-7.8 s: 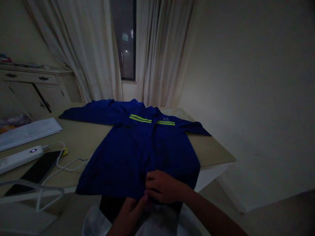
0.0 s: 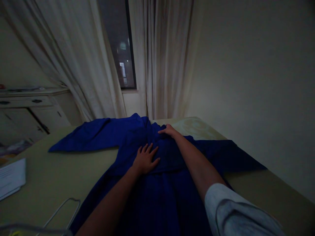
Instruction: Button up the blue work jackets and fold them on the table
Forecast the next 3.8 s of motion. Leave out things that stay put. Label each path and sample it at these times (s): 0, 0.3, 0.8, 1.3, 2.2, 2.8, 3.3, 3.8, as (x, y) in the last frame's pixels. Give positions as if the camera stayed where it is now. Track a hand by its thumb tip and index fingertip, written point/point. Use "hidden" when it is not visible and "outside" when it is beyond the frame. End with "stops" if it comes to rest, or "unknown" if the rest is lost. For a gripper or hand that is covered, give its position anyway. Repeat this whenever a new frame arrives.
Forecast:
blue work jacket with yellow stripes: (158, 180) (163, 184) (166, 184) (162, 189) (169, 195) (164, 196) (164, 186) (158, 169)
left hand: (160, 158)/(158, 147) (146, 148)/(145, 141) (155, 155)/(158, 150) (180, 169)/(184, 162) (195, 174)/(193, 160) (117, 145)/(130, 149) unknown
right hand: (158, 132)/(162, 124) (161, 149)/(159, 146) (221, 147)/(229, 147) (245, 163)/(259, 162) (254, 157)/(253, 154) (166, 175)/(159, 172) (202, 154)/(206, 151) (186, 124)/(190, 117)

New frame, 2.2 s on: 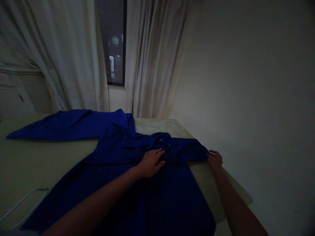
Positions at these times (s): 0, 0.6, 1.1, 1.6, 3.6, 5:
blue work jacket with yellow stripes: (142, 182) (138, 182) (138, 176) (136, 159) (122, 171) (177, 208)
left hand: (164, 162)/(165, 152) (98, 135)/(111, 141) unknown
right hand: (209, 152)/(209, 150) (141, 164)/(136, 162) (174, 148)/(177, 146) (165, 123)/(168, 117) (183, 117)/(183, 114) (160, 181)/(166, 165)

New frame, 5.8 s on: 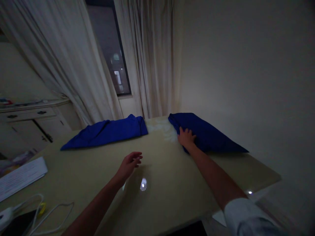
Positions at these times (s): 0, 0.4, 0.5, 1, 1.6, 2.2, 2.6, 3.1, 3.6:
blue work jacket with yellow stripes: (203, 135) (198, 129) stops
blue work jacket with yellow stripes: (108, 132) (108, 132) (108, 130) (146, 148) (156, 172) (146, 140) (152, 182) (153, 175) (152, 183)
left hand: (140, 157)/(141, 154) (132, 140)/(132, 133) (130, 137)/(131, 134) (144, 144)/(145, 136) (124, 142)/(123, 144) (104, 144)/(107, 146) (79, 184)/(93, 186) (139, 206)/(141, 179) (140, 209)/(141, 180)
right hand: (180, 136)/(182, 130) (182, 132)/(183, 130) (182, 132)/(183, 130) (180, 130)/(182, 126) (185, 146)/(185, 133) (188, 134)/(181, 128) (235, 177)/(221, 168) (173, 135)/(182, 130) (146, 111)/(146, 109)

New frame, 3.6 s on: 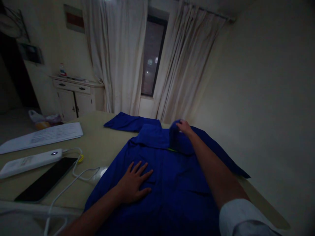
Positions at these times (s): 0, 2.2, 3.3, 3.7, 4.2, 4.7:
blue work jacket with yellow stripes: (161, 177) (157, 167) (161, 167) (164, 167) stops
left hand: (150, 191)/(154, 171) (117, 119)/(113, 113) (159, 160)/(160, 154) (162, 158)/(162, 157) (161, 169)/(167, 163) (166, 177)/(168, 176)
right hand: (172, 117)/(172, 115) (173, 123)/(176, 121) (164, 164)/(164, 154) (171, 165)/(172, 155) (162, 191)/(159, 176) (168, 205)/(161, 188)

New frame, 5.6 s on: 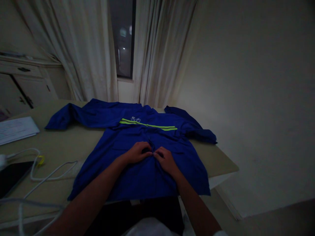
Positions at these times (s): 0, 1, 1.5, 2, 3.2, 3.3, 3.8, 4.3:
left hand: (152, 152)/(151, 151) (149, 157)/(147, 156) (145, 154)/(149, 156) (145, 153)/(148, 155) (147, 155)/(148, 157) (147, 155)/(149, 157) (146, 146)/(147, 147) (145, 149)/(145, 145)
right hand: (153, 154)/(153, 156) (152, 157)/(152, 156) (152, 156)/(150, 156) (153, 155)/(151, 153) (152, 155)/(152, 154) (153, 155)/(153, 154) (160, 159)/(158, 153) (149, 147)/(148, 145)

